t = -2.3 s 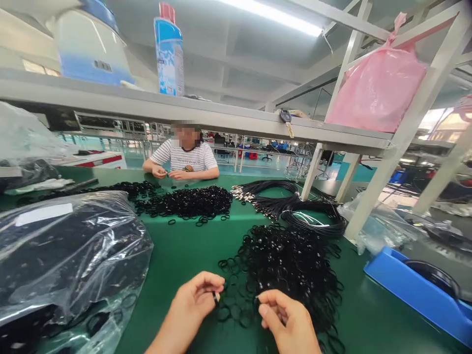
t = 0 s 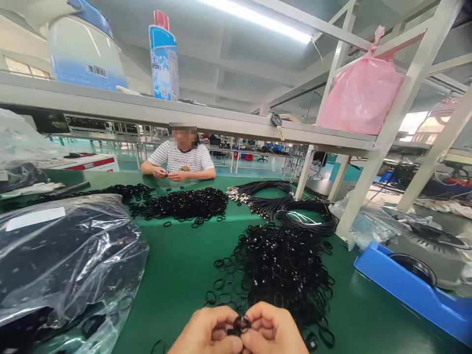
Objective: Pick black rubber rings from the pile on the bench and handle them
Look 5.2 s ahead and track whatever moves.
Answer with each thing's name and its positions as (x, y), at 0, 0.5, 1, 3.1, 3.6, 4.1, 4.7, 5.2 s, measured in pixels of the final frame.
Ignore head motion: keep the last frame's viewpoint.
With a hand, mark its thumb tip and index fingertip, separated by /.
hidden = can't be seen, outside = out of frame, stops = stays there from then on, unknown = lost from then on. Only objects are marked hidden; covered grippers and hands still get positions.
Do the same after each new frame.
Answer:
black rubber ring: (235, 328) (233, 311) (232, 324) hidden hidden (241, 334) hidden hidden
black rubber ring: (243, 323) (257, 319) (251, 323) hidden hidden hidden hidden hidden
left hand: (250, 344)/(251, 342) (239, 304)/(241, 326) (243, 320)/(246, 319) unknown
right hand: (237, 335)/(240, 332) (252, 310)/(246, 310) (246, 318)/(242, 319) (248, 318)/(247, 305) unknown

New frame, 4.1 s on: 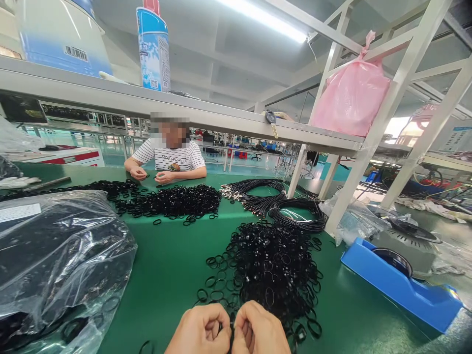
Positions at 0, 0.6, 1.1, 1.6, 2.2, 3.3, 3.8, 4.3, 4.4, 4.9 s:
black rubber ring: hidden hidden (230, 315) (232, 304) (235, 311) hidden hidden hidden hidden hidden
left hand: (228, 332)/(225, 344) (218, 303)/(212, 314) (234, 310)/(234, 304) (228, 307)/(229, 311) (242, 324)/(237, 322) (213, 295)/(224, 294) (203, 278)/(214, 275) outside/(178, 325) outside/(175, 333) (214, 294)/(229, 287)
right hand: (244, 338)/(237, 336) (270, 285)/(267, 295) (235, 312)/(231, 312) (245, 303)/(239, 299) (242, 304)/(241, 307) (276, 284)/(263, 279) (252, 300)/(234, 285) (270, 292)/(254, 291) (274, 295)/(254, 291) (247, 329)/(231, 327)

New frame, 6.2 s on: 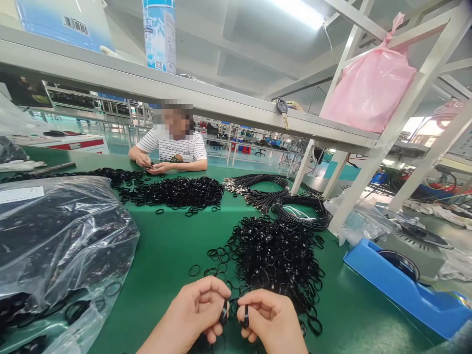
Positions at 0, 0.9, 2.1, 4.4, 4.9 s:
black rubber ring: (225, 312) (230, 306) (228, 300) hidden hidden
black rubber ring: (246, 316) hidden (242, 306) hidden hidden
left hand: (235, 301)/(228, 300) (239, 304)/(227, 314) (234, 309)/(228, 295) (189, 301)/(197, 301) (217, 313)/(223, 312)
right hand: (237, 309)/(237, 307) (233, 310)/(235, 320) (245, 310)/(244, 319) (243, 331)/(234, 339) (295, 297)/(279, 291)

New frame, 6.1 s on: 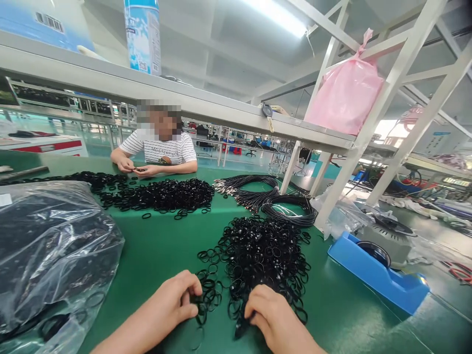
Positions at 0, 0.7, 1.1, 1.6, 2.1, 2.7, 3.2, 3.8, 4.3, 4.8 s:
black rubber ring: hidden hidden hidden hidden hidden hidden hidden hidden (176, 335) (210, 290)
left hand: (191, 308)/(201, 298) (182, 264)/(182, 262) (185, 270)/(185, 270) (185, 273)/(188, 275) (184, 271)/(187, 271) (183, 268)/(182, 268) (184, 269)/(184, 269) (185, 273)/(186, 273) (181, 275)/(185, 275) (204, 285)/(203, 291)
right hand: (258, 316)/(245, 323) (173, 332)/(174, 319) (180, 310)/(195, 295) (251, 242)/(253, 243) (192, 304)/(199, 293) (207, 275)/(205, 268) (265, 278)/(259, 284) (264, 282)/(250, 280) (188, 329)/(171, 342) (213, 281)/(213, 289)

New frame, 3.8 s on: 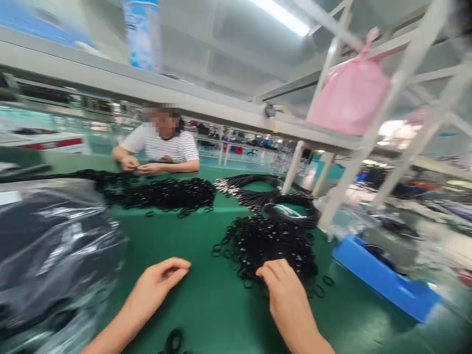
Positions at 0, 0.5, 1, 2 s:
black rubber ring: hidden (180, 337) (213, 292) (216, 297)
left hand: (189, 274)/(189, 274) (185, 276)/(188, 276) (208, 287)/(206, 292) (210, 291)/(207, 289)
right hand: (267, 284)/(253, 282) (191, 330)/(174, 344) (217, 283)/(216, 291) (204, 296)/(212, 289)

